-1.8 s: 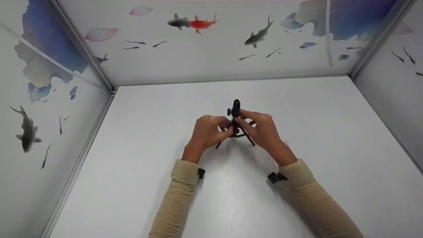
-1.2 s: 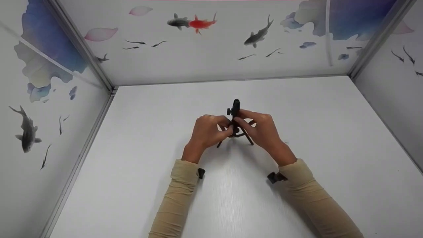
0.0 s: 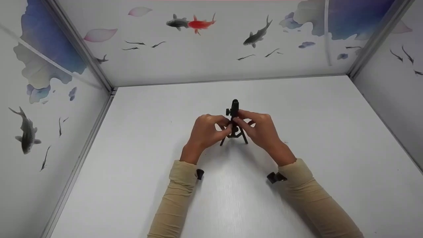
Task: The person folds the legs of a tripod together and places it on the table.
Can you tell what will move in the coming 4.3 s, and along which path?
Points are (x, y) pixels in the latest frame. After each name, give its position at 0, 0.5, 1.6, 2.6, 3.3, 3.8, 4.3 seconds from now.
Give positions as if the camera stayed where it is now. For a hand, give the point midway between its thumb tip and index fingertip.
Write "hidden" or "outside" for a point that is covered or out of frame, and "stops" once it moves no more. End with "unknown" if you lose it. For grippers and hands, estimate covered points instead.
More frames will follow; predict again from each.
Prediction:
left hand: (233, 125) (233, 124) (234, 131) (233, 134) stops
right hand: (238, 117) (238, 117) (243, 121) (240, 138) (240, 140) stops

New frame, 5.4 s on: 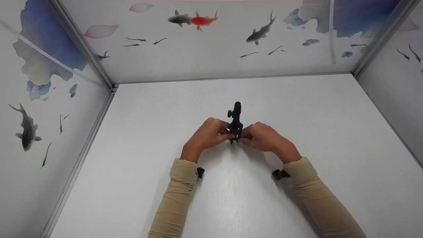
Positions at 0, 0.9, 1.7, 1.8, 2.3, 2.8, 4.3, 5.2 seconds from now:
left hand: (238, 135) (240, 136) (241, 137) (241, 137) (241, 138) (240, 137) (241, 138) (242, 111)

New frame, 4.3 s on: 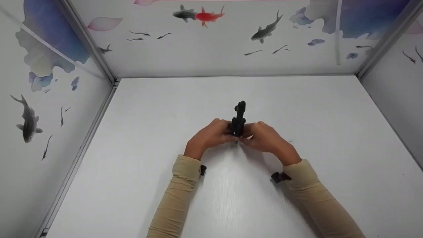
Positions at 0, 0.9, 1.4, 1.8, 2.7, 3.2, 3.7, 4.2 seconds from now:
small black tripod: (239, 122) (238, 123) (236, 122) (236, 121) (233, 124) (232, 129) stops
left hand: (243, 136) (246, 110) (240, 108) (234, 106) (223, 117) (219, 126) (218, 130) (218, 130)
right hand: (241, 138) (240, 140) (243, 140) (247, 137) (252, 135) stops

